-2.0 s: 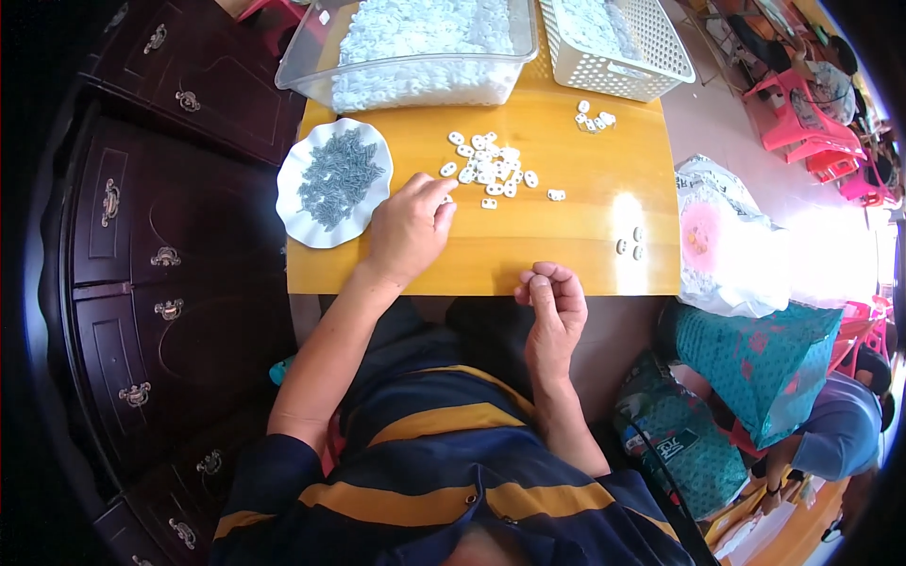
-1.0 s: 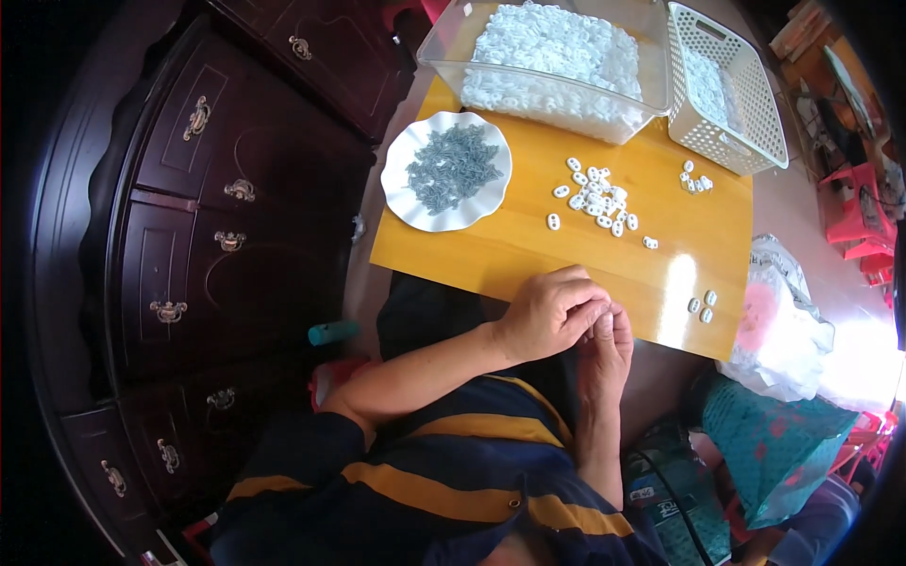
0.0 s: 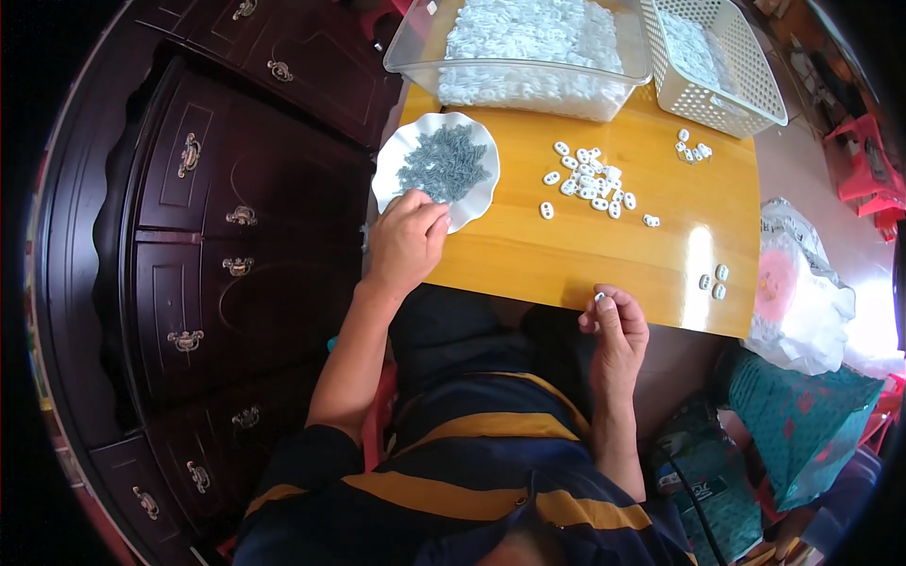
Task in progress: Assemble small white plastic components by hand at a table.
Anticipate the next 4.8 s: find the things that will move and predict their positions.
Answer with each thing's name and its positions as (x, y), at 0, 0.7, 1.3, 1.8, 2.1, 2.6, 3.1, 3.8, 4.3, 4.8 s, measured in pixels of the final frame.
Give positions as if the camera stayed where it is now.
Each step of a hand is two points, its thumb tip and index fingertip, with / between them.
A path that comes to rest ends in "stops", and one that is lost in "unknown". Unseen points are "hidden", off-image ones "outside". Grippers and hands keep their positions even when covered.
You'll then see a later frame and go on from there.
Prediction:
small white plastic insert: (599, 297) (598, 297) (598, 296) (596, 295) (596, 294) (592, 297) (575, 302) stops
left hand: (447, 221)/(444, 210) (453, 236)/(452, 219) (452, 235)/(444, 207) (452, 236)/(451, 221) (450, 233)/(450, 224) (431, 211)/(431, 201) (545, 284)/(549, 281) (565, 295)/(568, 295) stops
right hand: (606, 299)/(600, 290) (606, 299)/(600, 290) (605, 299)/(597, 289) (605, 298)/(597, 288) (604, 299)/(596, 288) (599, 301)/(593, 290) (577, 307)/(583, 287) (569, 309)/(583, 302) stops

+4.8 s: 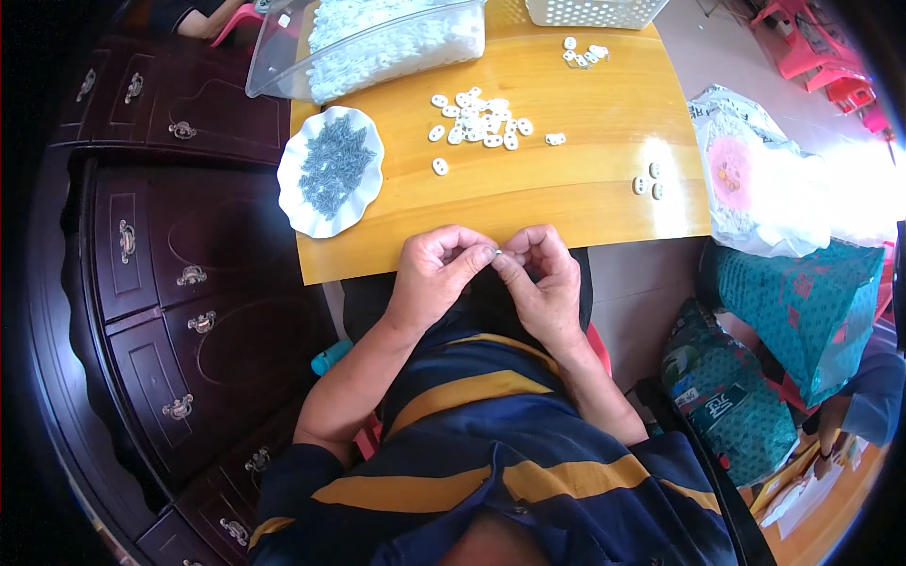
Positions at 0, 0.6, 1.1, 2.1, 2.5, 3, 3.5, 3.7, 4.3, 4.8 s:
white oval two-hole plastic shell: (440, 167) (440, 167) (448, 192) (491, 231) (492, 232) (497, 238) (501, 239) (504, 240) (502, 248) (506, 248)
left hand: (488, 252)/(490, 252) (441, 181)/(434, 158) (447, 198)/(441, 193) (485, 239)/(485, 222) (486, 238)/(487, 224) (490, 245)/(491, 231) (497, 251)/(500, 229) (500, 255)/(511, 223) (499, 255)/(507, 235) (508, 250)/(513, 233)
right hand: (497, 258)/(511, 248) (508, 248)/(507, 234) (514, 245)/(514, 236) (508, 248)/(504, 238) (508, 249)/(504, 239) (506, 250)/(504, 241) (509, 245)/(501, 235) (512, 242)/(503, 236) (518, 239)/(501, 244) (522, 241)/(508, 245)

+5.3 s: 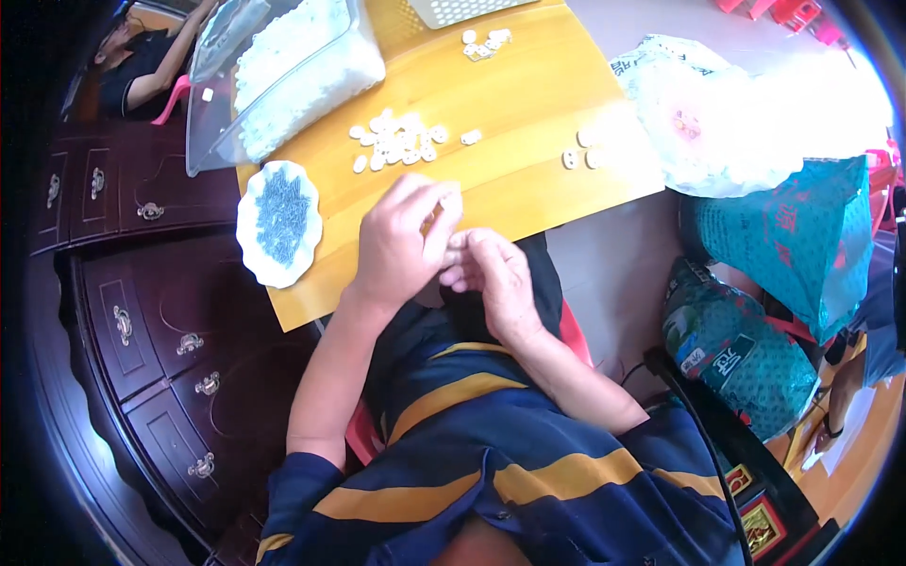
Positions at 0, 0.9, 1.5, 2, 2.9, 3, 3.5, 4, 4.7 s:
small white plastic insert: (470, 137) (470, 137) (470, 137) (465, 182) (456, 264) (454, 262) (440, 271) (437, 267) (433, 265)
left hand: (447, 207)/(450, 192) (534, 179)/(541, 170) (452, 162)/(449, 141) (462, 152)/(463, 150) (309, 255)/(307, 249) (295, 256)/(292, 253) (293, 249)/(290, 248) (299, 244)/(294, 243) (289, 242)/(287, 237)
right hand: (477, 233)/(452, 245) (459, 246)/(445, 262) (461, 244)/(448, 257) (470, 237)/(455, 253) (459, 263)/(456, 271) (457, 261)/(454, 269) (446, 272)/(450, 278) (443, 267)/(443, 255) (436, 268)/(431, 259)

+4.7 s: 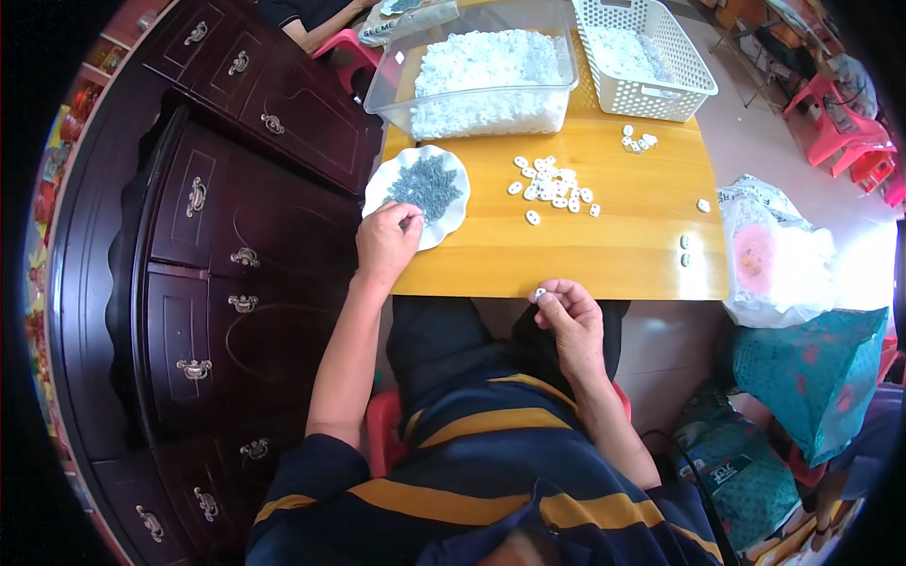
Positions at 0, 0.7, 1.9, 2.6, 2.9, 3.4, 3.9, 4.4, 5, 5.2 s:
small white plastic insert: (539, 293) (525, 282) (495, 293) (496, 287) (538, 259) (551, 248) (537, 255) (517, 272) (507, 283) hidden
white oval two-hole plastic shell: (532, 216) (532, 216) (532, 216) (532, 216) (532, 216) hidden hidden hidden (499, 298) (501, 303)
left hand: (418, 218)/(417, 213) (421, 212)/(421, 208) (480, 308)/(479, 305) (487, 302)/(485, 298) (499, 254)/(500, 238) (521, 220)/(518, 213) (493, 251)/(487, 242) (492, 293)/(494, 278) (494, 296)/(497, 278) (500, 300)/(503, 282)
right hand: (545, 296)/(543, 287) (527, 293)/(527, 287) (497, 307)/(496, 304) (499, 301)/(497, 300) (539, 272)/(541, 268) (554, 261)/(557, 255) (540, 267)/(545, 263) (518, 285)/(517, 284) (510, 295)/(509, 294) (510, 294)/(509, 294)

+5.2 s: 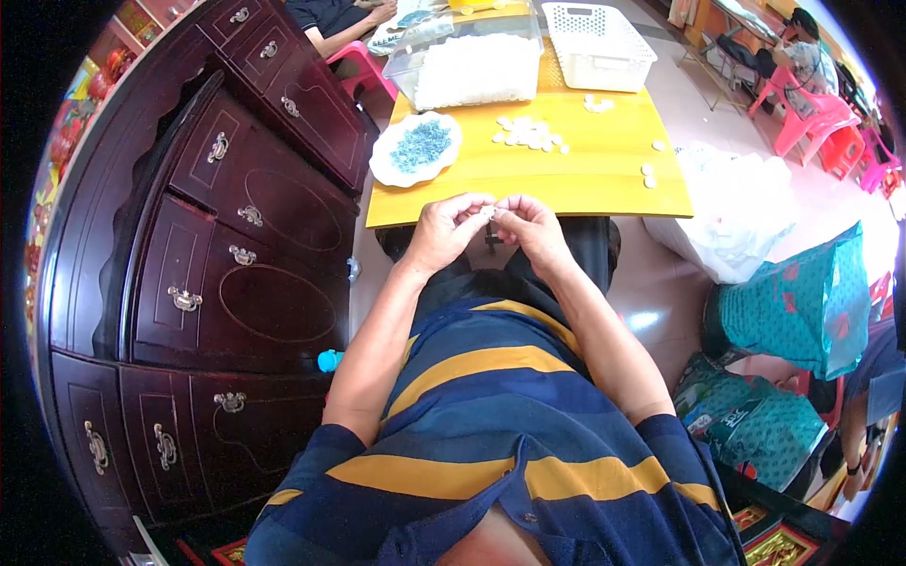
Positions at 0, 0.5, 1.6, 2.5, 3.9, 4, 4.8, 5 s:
left hand: (487, 216)/(490, 203) (489, 224)/(491, 208) (494, 219)/(494, 203) (488, 215)/(484, 222) stops

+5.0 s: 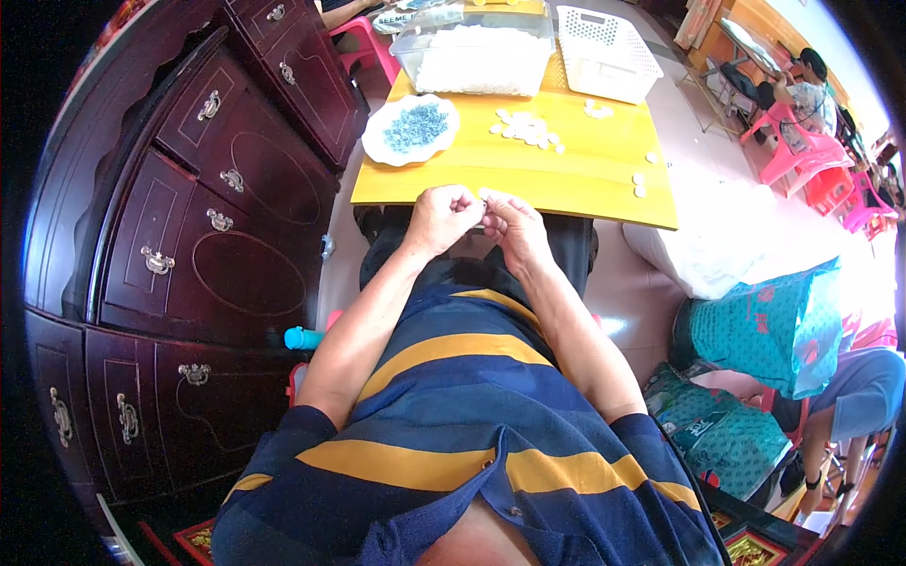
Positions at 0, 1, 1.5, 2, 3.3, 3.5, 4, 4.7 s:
white oval two-hole plastic shell: (483, 202) (476, 204) (477, 208) (485, 204) (624, 205) stops
left hand: (479, 205)/(474, 214) (476, 208)/(479, 192) (472, 212)/(472, 208) (480, 201)/(482, 196) (518, 201)/(521, 196) (517, 203)/(523, 197) (514, 203)/(518, 199) (339, 359)/(343, 357)
right hand: (492, 198)/(486, 194) (485, 203)/(479, 203) (481, 210)/(475, 210) (487, 206)/(481, 206) (628, 215)/(633, 223) (632, 213)/(638, 221) (617, 269)/(621, 276) (557, 356)/(557, 358)

